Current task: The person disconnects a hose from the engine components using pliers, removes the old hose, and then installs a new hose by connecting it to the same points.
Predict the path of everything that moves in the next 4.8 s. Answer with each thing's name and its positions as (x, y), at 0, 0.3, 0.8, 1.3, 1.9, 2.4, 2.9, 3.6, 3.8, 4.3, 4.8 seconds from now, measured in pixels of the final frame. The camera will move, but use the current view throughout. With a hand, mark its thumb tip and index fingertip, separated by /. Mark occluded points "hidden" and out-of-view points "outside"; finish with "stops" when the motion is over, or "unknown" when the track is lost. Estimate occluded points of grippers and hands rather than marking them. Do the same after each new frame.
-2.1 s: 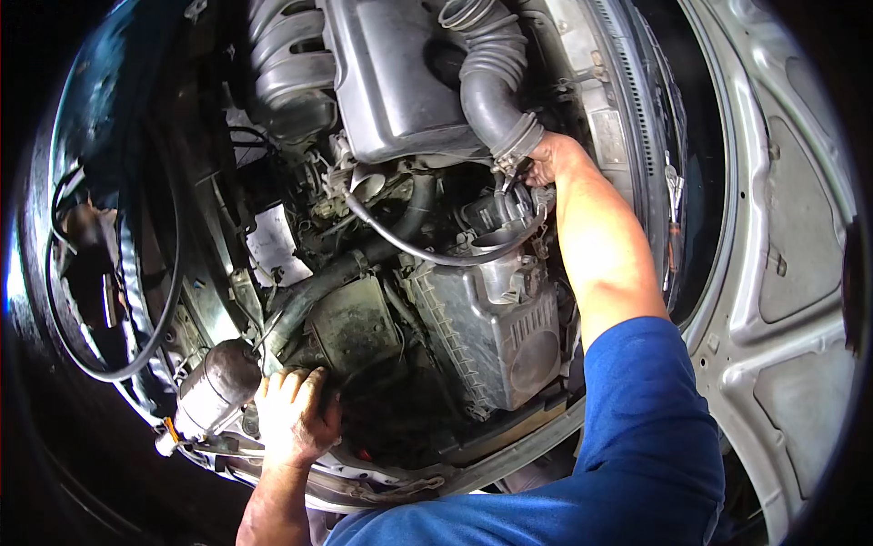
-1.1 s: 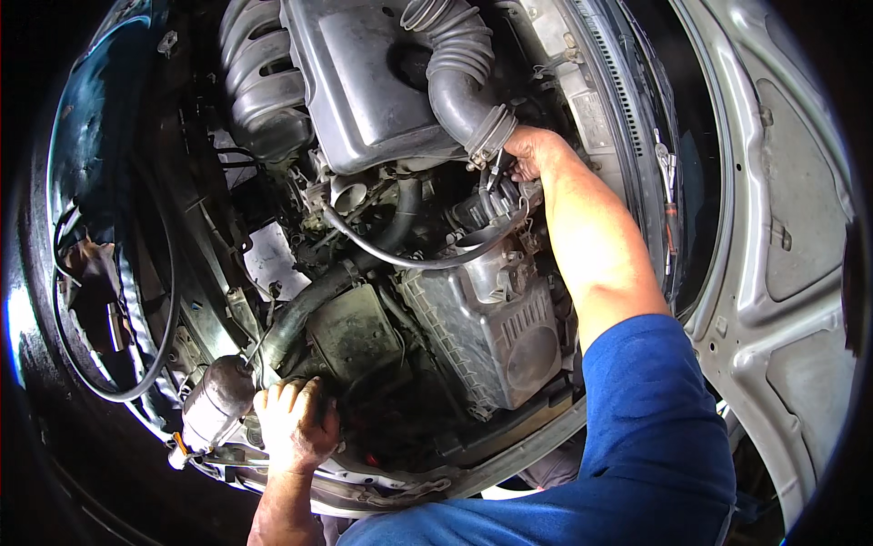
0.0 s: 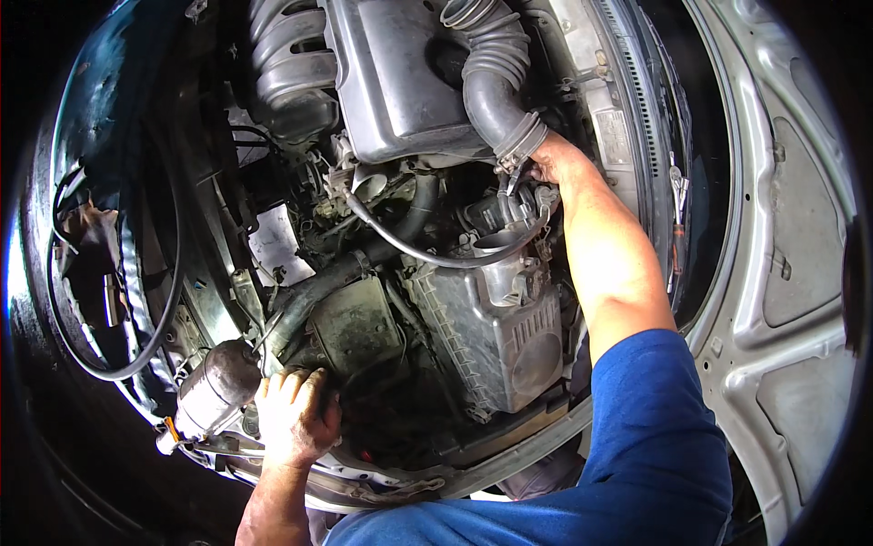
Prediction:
left hand: (327, 396)/(320, 370) (326, 397)/(319, 369) (326, 393)/(319, 370) (328, 394)/(321, 371) (468, 243)/(475, 216) (491, 231)/(500, 205) (494, 213)/(498, 206) (502, 212)/(498, 205) (502, 213)/(497, 207) stops

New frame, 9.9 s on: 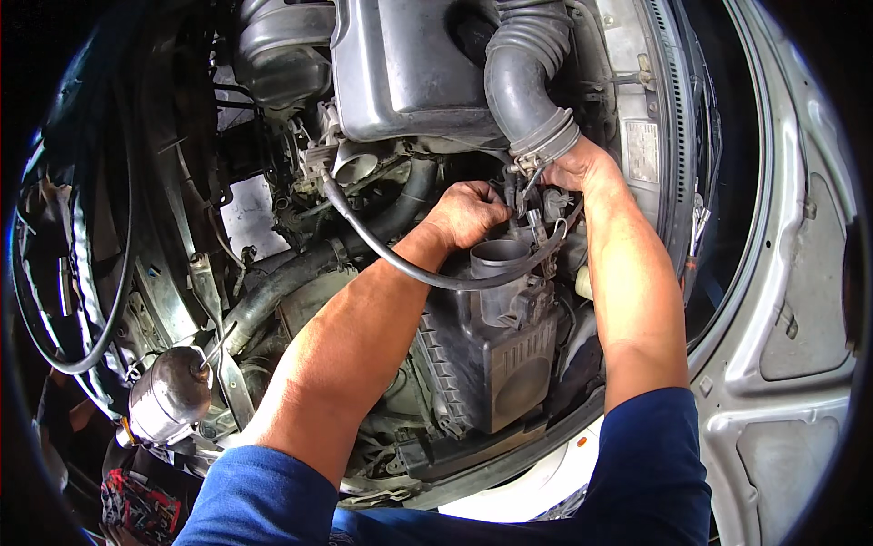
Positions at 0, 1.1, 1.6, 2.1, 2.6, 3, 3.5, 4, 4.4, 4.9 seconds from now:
right hand: (522, 129)/(516, 137) (525, 135)/(521, 129) (522, 137)/(520, 133) (523, 134)/(516, 131) (526, 133)/(519, 128) (523, 123)/(516, 124) (547, 117)/(528, 127) (531, 125)/(525, 134) stops

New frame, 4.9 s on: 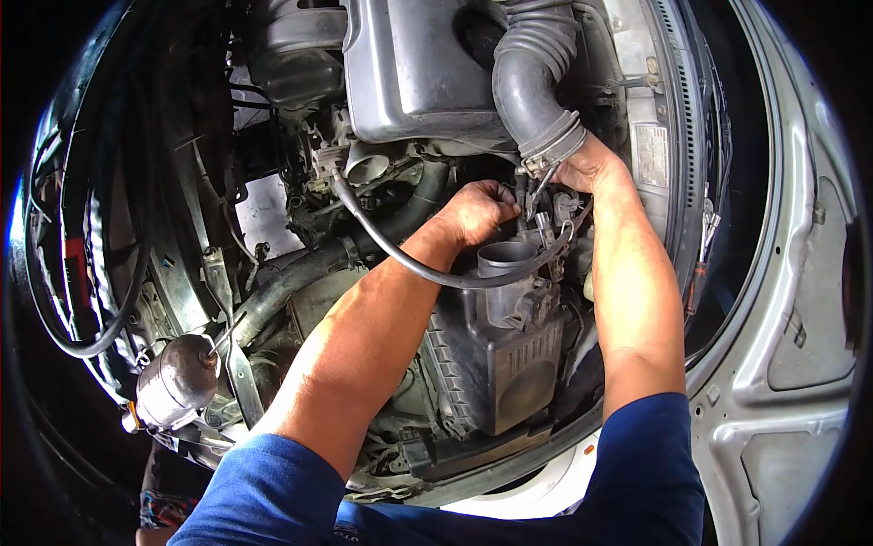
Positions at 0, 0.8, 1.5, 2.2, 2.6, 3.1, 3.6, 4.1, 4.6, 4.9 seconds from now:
long-nose pliers: (547, 179) (602, 181) (583, 177) (554, 176) (545, 181) stops
left hand: (519, 210)/(511, 205) (529, 212)/(511, 195) (514, 196)/(521, 194) (524, 197)/(527, 189) (529, 205)/(522, 192) (526, 208)/(524, 192) (530, 211)/(522, 194) (531, 211)/(523, 192) (512, 221)/(507, 213) (515, 226)/(510, 218)
right hand: (539, 127)/(537, 135) (636, 156)/(640, 130) (596, 140)/(579, 117) (551, 129)/(545, 143) (535, 128)/(532, 139) (530, 129)/(524, 138) stops

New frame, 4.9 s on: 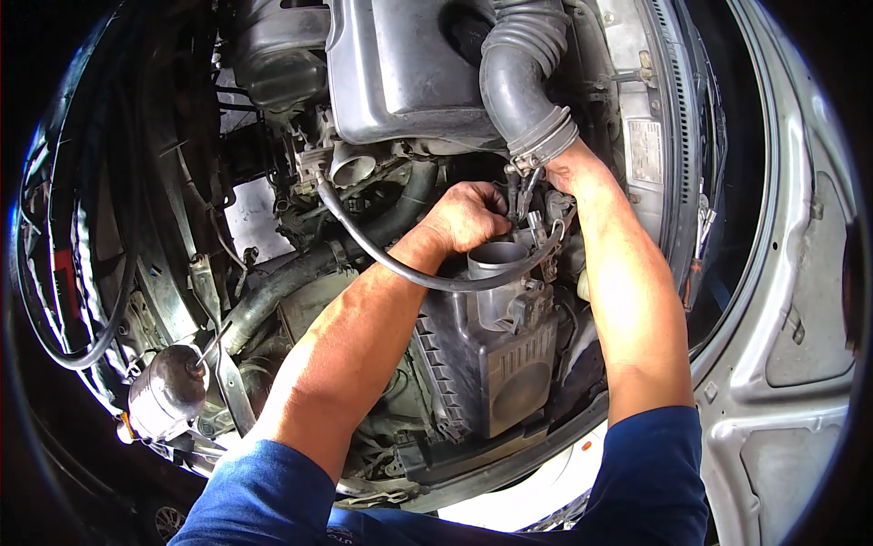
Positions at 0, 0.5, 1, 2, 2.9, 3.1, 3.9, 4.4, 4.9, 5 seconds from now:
long-nose pliers: (533, 182) (537, 182) (533, 184) (539, 175) (724, 286) (630, 470) outside outside (140, 499) (127, 470)
left hand: (506, 225)/(501, 217) (509, 225)/(502, 214) (507, 228)/(502, 215) (510, 208)/(502, 207) (429, 398)/(422, 355) (382, 527)/(372, 504) (252, 531)/(240, 525) (162, 432)/(148, 413) (163, 481)/(166, 483) (166, 479)/(167, 479)
right hand: (517, 122)/(511, 130) (522, 126)/(516, 129) (514, 131)/(511, 132) (522, 131)/(525, 136) (783, 288)/(757, 200) (695, 528)/(708, 344) outside outside (138, 502)/(130, 494) (121, 470)/(121, 464)

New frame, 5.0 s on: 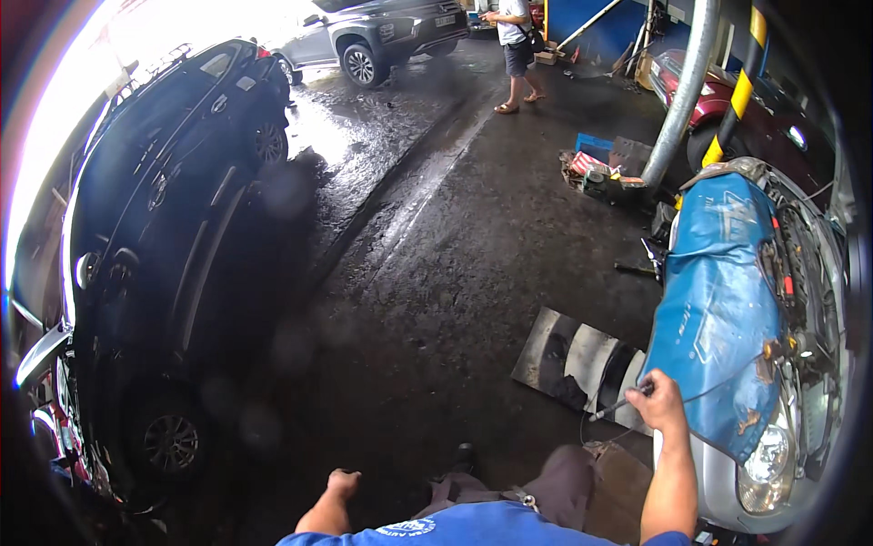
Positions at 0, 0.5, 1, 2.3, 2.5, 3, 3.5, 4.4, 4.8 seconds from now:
long-nose pliers: (618, 404) (591, 363) (603, 254) (543, 312) (473, 326) (423, 286) (358, 348) (262, 443) hidden
left hand: (361, 474)/(350, 472) (375, 378)/(361, 381) (436, 263)/(424, 263) (526, 173)/(523, 176) (538, 179)/(538, 183) (592, 255)/(594, 260) (569, 371)/(574, 372) outside outside
right hand: (631, 392)/(646, 388) (598, 349)/(595, 359) (609, 249)/(606, 253) (554, 303)/(553, 308) (479, 325)/(478, 326) (423, 292)/(425, 276) (386, 315)/(378, 309) (265, 449)/(267, 435) (233, 504)/(233, 489)

